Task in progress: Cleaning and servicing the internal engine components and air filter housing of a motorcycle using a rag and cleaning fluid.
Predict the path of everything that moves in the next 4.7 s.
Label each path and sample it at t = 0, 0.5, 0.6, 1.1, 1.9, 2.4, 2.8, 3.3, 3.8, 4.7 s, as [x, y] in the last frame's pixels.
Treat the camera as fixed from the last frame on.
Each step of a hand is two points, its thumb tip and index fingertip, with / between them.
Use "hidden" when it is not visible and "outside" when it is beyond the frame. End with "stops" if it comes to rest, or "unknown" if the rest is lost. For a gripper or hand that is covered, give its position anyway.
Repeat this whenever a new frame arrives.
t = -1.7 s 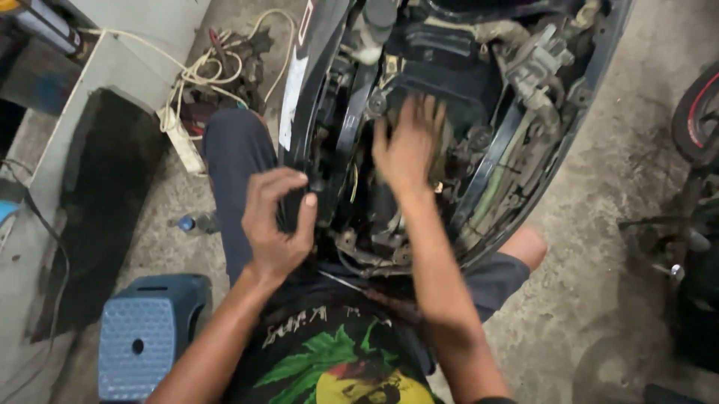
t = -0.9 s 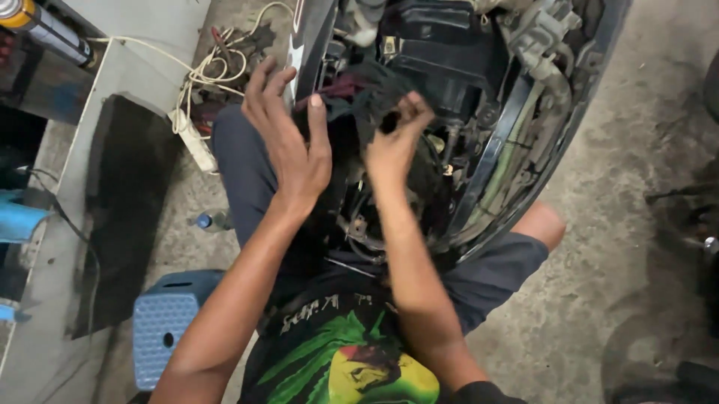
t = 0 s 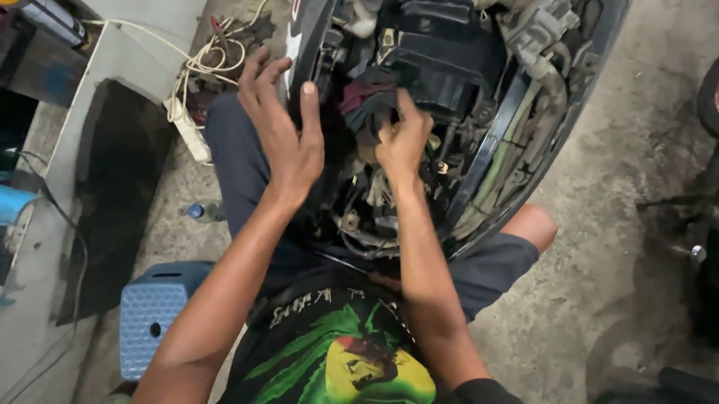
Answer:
dark green and maroon rag: [371, 107] [367, 103] [372, 108] [368, 105] [418, 174] [366, 168] [466, 223] [478, 189] [470, 162] [441, 280]
left hand: [305, 93]/[291, 64] [301, 92]/[291, 64] [300, 92]/[290, 64] [300, 92]/[291, 65] [299, 87]/[288, 65] [300, 92]/[293, 62] [285, 107]/[272, 74] [331, 174]/[321, 170] [360, 148]/[335, 121] [362, 162]/[384, 145]
right hand: [388, 114]/[381, 102] [384, 111]/[383, 113] [393, 118]/[397, 113] [375, 107]/[377, 108] [435, 193]/[429, 176] [360, 195]/[363, 183] [390, 245]/[416, 221] [389, 254]/[413, 230] [399, 259]/[423, 238] [434, 254]/[453, 225]

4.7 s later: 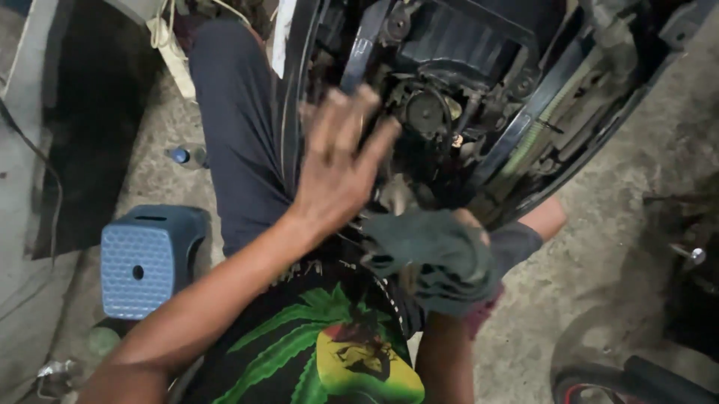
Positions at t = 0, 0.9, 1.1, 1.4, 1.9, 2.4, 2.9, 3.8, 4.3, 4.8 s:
dark green and maroon rag: [433, 258] [481, 192] [530, 251] [454, 204] [335, 175] [335, 197] [419, 186] [348, 128] [347, 130] [420, 173]
left hand: [361, 128]/[390, 110] [408, 88]/[409, 80] [373, 186]/[394, 169] [389, 328]/[392, 317] [371, 298]/[354, 318] [379, 306]/[347, 299] [404, 277]/[385, 187] [373, 200]/[369, 166] [358, 184]/[364, 174] [400, 235]/[387, 227]
right hand: [429, 230]/[454, 202] [417, 202]/[448, 165] [416, 195]/[447, 157] [415, 194]/[445, 156] [353, 169]/[346, 161] [360, 189]/[357, 176] [422, 191]/[439, 166] [364, 125]/[360, 106] [368, 140]/[365, 122] [465, 160]/[457, 134]

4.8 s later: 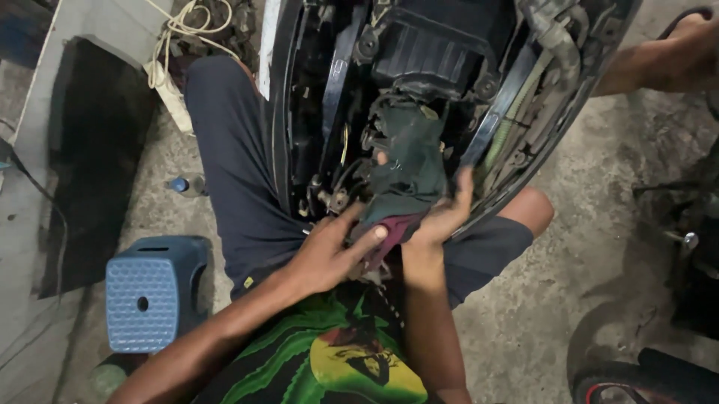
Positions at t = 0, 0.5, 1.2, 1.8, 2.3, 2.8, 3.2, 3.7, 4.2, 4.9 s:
dark green and maroon rag: [404, 174] [394, 122] [385, 111] [393, 111] [390, 145] [363, 154] [364, 163] [367, 168] [370, 164] [392, 168]
left hand: [389, 230]/[379, 226] [364, 179]/[363, 165] [382, 156]/[355, 138] [384, 166]/[371, 148] [382, 189]/[383, 173] [360, 189]/[362, 168] [357, 211]/[358, 191] [358, 210]/[364, 189] [359, 210]/[364, 163] [353, 190]/[353, 167]
right hand: [445, 159]/[436, 138] [423, 90]/[439, 73] [418, 43]/[431, 44] [477, 46]/[486, 32] [508, 13]/outside [434, 51]/[451, 12] [458, 28]/[449, 3] [444, 63]/[431, 42] [462, 25]/[443, 3] [440, 139]/[439, 121]

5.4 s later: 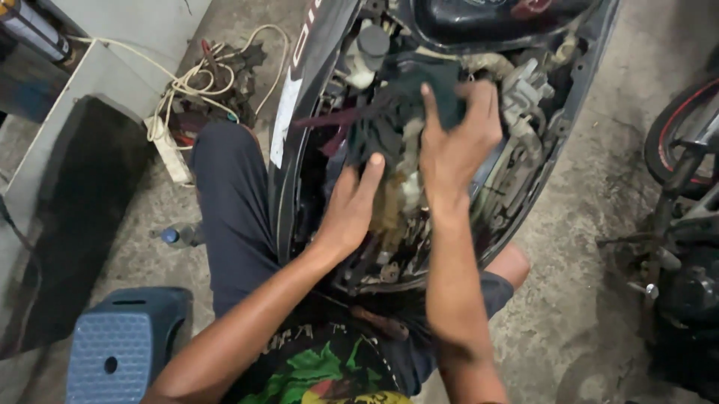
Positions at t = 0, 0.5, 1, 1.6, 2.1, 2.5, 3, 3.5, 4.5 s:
dark green and maroon rag: [388, 118] [491, 244] [479, 285] [458, 239] [429, 272] [442, 245] [460, 254] [473, 219] [482, 205]
clear plastic bottle with blue cap: [185, 236] [185, 236] [185, 236] [186, 233] [107, 239] [376, 321] [404, 289] [400, 258] [371, 283]
left hand: [380, 155]/[382, 127] [365, 260]/[368, 221] [193, 223]/[139, 217] [191, 224]/[161, 228] [31, 228]/[62, 279] [382, 332]/[385, 256] [422, 300]/[421, 251] [415, 264]/[422, 219] [436, 271]/[426, 235]
right hand: [428, 82]/[456, 101] [578, 235]/[554, 217] [544, 261]/[535, 248] [483, 239]/[515, 218] [487, 270]/[464, 243] [481, 239]/[471, 227] [449, 258]/[459, 227] [503, 209]/[516, 213] [508, 203]/[510, 210]

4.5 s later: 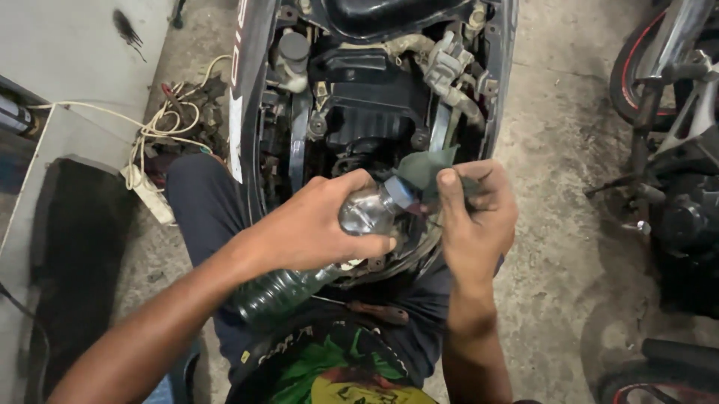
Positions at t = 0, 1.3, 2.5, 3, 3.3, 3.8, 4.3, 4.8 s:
dark green and maroon rag: [427, 177] [447, 149] [417, 160] [419, 185] [421, 192] [416, 197] [409, 207] [402, 204]
clear plastic bottle with blue cap: [315, 260] [351, 226] [291, 262] [303, 256] [325, 252] [322, 251] [314, 261] [299, 267]
left hand: [389, 244]/[380, 215] [416, 240]/[435, 178] [422, 217]/[376, 190] [414, 214]/[387, 219] [416, 220]/[400, 223] [411, 228]/[393, 223] [405, 237]/[388, 232] [384, 256]/[376, 234]
right hand: [448, 170]/[453, 176] [451, 158]/[445, 153] [432, 151]/[419, 177] [440, 155]/[423, 160] [446, 151]/[429, 163] [442, 155]/[423, 167] [431, 166]/[419, 172] [427, 155]/[409, 164]

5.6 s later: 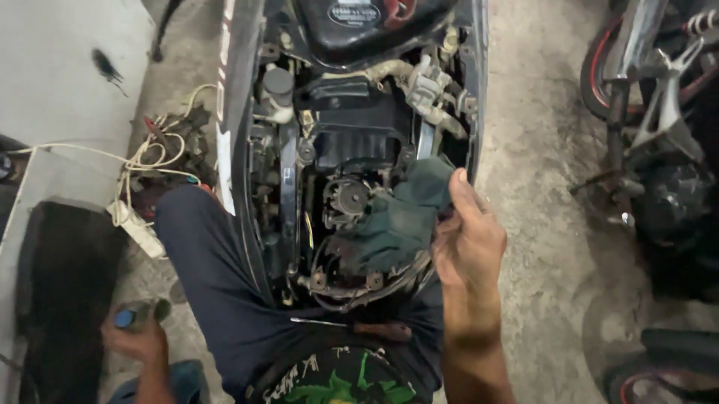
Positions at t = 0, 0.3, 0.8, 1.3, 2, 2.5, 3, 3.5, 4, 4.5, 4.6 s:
dark green and maroon rag: [399, 219] [399, 212] [396, 215] [385, 155] [422, 148] [373, 148] [394, 142] [388, 84] [391, 67] [376, 77] [370, 88]
clear plastic bottle with blue cap: [140, 313] [169, 328] [176, 333] [164, 320] stops
left hand: [154, 296]/[116, 305] [178, 307]/[152, 315] [182, 319]/[146, 333] [344, 257]/[286, 210] [405, 134]/[428, 139] [347, 114]/[374, 129] [404, 199]/[390, 109] [395, 81]/[390, 93] [396, 75]/[378, 81] [376, 95]/[361, 97] [366, 103]/[348, 105]
right hand: [458, 172]/[438, 172] [457, 171]/[439, 169] [457, 164]/[442, 172] [458, 104]/[433, 98] [466, 106]/[454, 76] [398, 187]/[407, 125] [444, 92]/[433, 95] [406, 40]/[433, 25] [425, 26]/[438, 27] [408, 47]/[418, 40] [392, 63]/[405, 52]

